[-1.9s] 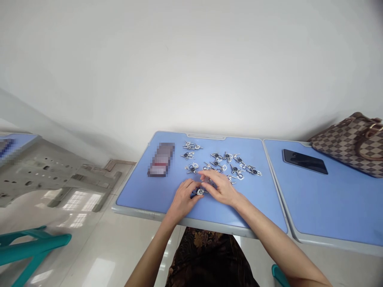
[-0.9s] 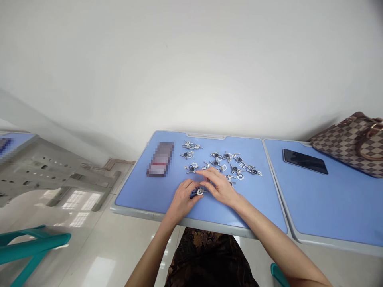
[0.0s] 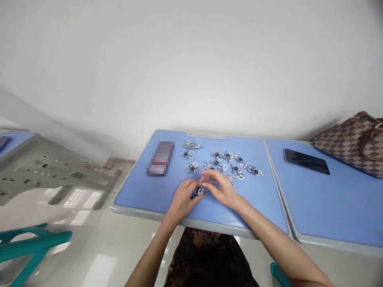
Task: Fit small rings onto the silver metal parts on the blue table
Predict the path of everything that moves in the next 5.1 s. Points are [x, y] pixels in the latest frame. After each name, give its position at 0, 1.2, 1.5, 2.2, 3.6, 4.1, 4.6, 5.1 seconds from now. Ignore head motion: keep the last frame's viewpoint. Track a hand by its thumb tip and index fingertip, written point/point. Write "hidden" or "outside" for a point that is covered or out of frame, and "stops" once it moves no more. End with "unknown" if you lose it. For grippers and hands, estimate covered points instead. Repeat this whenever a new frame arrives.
thin metal hex key: [201, 184] hidden hidden [200, 183] [206, 177] [209, 176] [203, 183] hidden
left hand: [203, 195]/[201, 188] [199, 191]/[200, 188] [199, 191]/[200, 186] [202, 192]/[201, 187] [202, 195]/[203, 184] [199, 194]/[199, 193] stops
right hand: [204, 184]/[200, 175] [199, 189]/[188, 185] [198, 190]/[191, 184] [201, 186]/[193, 175] [208, 175]/[206, 166] [211, 175]/[207, 166] [205, 185]/[203, 183] [204, 187]/[205, 188]

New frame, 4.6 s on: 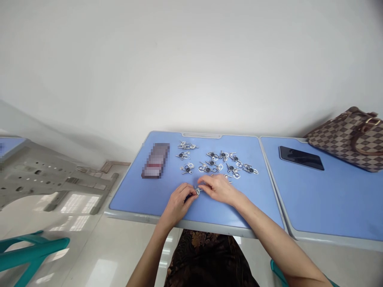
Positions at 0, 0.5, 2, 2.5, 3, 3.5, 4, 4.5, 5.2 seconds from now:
thin metal hex key: [198, 184] hidden hidden [199, 184] [205, 178] [209, 165] [213, 160] [212, 163] [211, 163]
left hand: [196, 195]/[196, 197] [196, 194]/[196, 197] [195, 193]/[197, 195] [193, 188]/[193, 191] [202, 180]/[205, 179] [197, 155]/[199, 157] [199, 157]/[202, 159] [195, 175]/[201, 171] [199, 196]/[203, 190]
right hand: [201, 186]/[198, 184] [199, 188]/[200, 189] [200, 188]/[202, 190] [201, 183]/[200, 185] [204, 175]/[205, 180] [212, 163]/[209, 166] [217, 159]/[214, 162] [214, 161]/[211, 164] [214, 161]/[212, 164]

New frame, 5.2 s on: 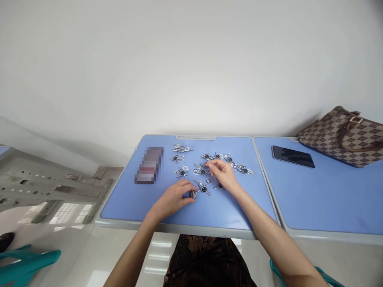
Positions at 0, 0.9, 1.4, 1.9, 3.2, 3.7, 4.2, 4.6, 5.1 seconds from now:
thin metal hex key: [206, 166] [205, 166] [206, 165] [205, 166] [203, 172] [201, 174] [201, 174] [199, 177] [198, 181]
flat silver square-holed washer: [193, 193] [185, 168] [193, 158] stops
left hand: [195, 199]/[198, 193] [188, 171]/[189, 166] [192, 160]/[196, 156] [190, 196]/[196, 188] [196, 199]/[196, 193] [196, 200]/[196, 193] [195, 195]/[196, 195] [194, 195]/[197, 194] [188, 192]/[191, 193]
right hand: [208, 164]/[207, 167] [208, 164]/[206, 167] [209, 163]/[207, 165] [209, 164]/[206, 167] [206, 168]/[204, 177] [201, 171]/[204, 180] [201, 170]/[203, 179] [199, 173]/[203, 181] [197, 177]/[201, 183]

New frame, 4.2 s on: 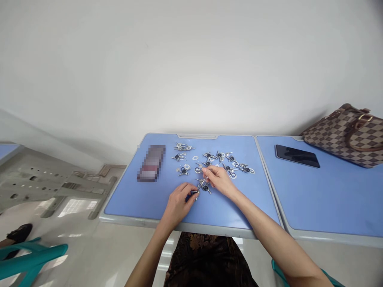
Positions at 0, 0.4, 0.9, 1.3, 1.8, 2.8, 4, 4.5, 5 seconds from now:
thin metal hex key: [202, 173] [201, 175] [199, 179] [198, 180] [199, 181] [198, 180] [209, 167] [201, 178] [199, 184]
left hand: [196, 193]/[197, 193] [195, 193]/[198, 193] [189, 190]/[192, 191] [186, 169]/[188, 171] [193, 156]/[195, 158] [193, 191]/[195, 193] [190, 154]/[193, 155] [195, 202]/[199, 189] [198, 198]/[194, 192]
right hand: [202, 168]/[204, 178] [201, 172]/[204, 180] [199, 175]/[202, 182] [198, 177]/[202, 183] [198, 177]/[202, 183] [198, 176]/[202, 182] [210, 163]/[211, 171] [201, 175]/[204, 182] [199, 177]/[202, 183]

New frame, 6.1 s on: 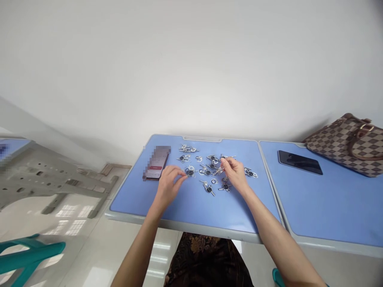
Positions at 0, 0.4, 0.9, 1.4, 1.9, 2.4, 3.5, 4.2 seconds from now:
silver metal lock part with black centre: [190, 173] [198, 159] stops
silver metal lock part with prongs: [186, 150] [186, 150] [186, 150] [186, 150] [186, 150] [185, 150] [191, 172] [195, 192]
thin metal hex key: [220, 167] [220, 164] [221, 167] [228, 162] [226, 164] [226, 164] [226, 164] [222, 166]
left hand: [186, 176]/[185, 178] [194, 160]/[193, 162] [194, 160]/[195, 161] [174, 155]/[176, 154] [175, 160]/[180, 157] [177, 155]/[182, 152] [186, 175]/[187, 176] [189, 192]/[191, 195]
right hand: [221, 160]/[222, 168] [222, 159]/[222, 167] [225, 158]/[224, 166] [236, 151]/[233, 161] [233, 153]/[231, 162] [232, 153]/[230, 163] [231, 153]/[229, 162] [227, 156]/[226, 166]

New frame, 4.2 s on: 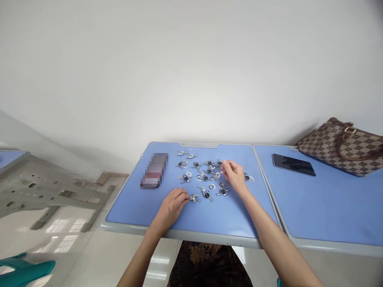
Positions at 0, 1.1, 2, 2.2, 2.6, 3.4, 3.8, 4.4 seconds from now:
thin metal hex key: [219, 171] [214, 178] [201, 192] [200, 194] [199, 195] [198, 192] stops
left hand: [187, 199]/[190, 201] [189, 202]/[195, 197] [195, 202]/[198, 198] [197, 204]/[198, 197] [197, 203]/[197, 200] stops
right hand: [223, 161]/[223, 170] [217, 164]/[218, 174] [202, 183]/[204, 186] [200, 186]/[203, 188] [200, 188]/[202, 190] [197, 193]/[197, 191] [196, 191]/[193, 187] [198, 192]/[190, 179]

